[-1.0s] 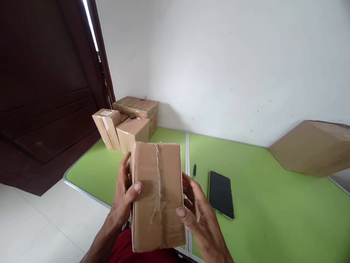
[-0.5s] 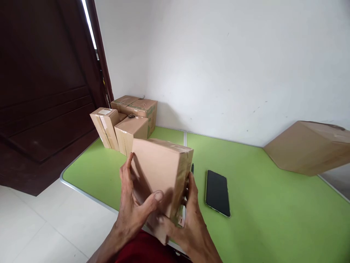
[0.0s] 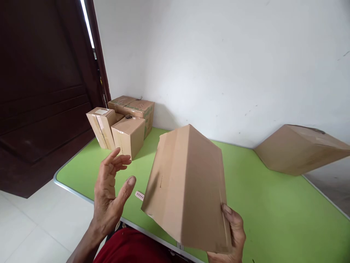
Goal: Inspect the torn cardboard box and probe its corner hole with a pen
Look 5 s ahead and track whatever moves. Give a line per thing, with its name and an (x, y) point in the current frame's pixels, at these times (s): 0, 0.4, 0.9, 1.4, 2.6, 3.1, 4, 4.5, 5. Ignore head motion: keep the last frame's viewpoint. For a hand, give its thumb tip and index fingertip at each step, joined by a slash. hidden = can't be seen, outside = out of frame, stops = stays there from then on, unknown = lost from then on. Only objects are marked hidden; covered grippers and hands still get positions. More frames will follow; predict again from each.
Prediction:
torn cardboard box: (176, 189) (192, 194) (175, 185) (138, 151) (159, 190) (169, 202) (158, 223) (167, 237) (169, 238)
left hand: (132, 174)/(119, 148) (137, 170)/(150, 145) (149, 184)/(173, 173) (130, 175)/(117, 145) (149, 200)/(128, 145) (157, 211)/(149, 155) (130, 185)/(111, 150) (172, 204)/(163, 194) (161, 212)/(151, 173)

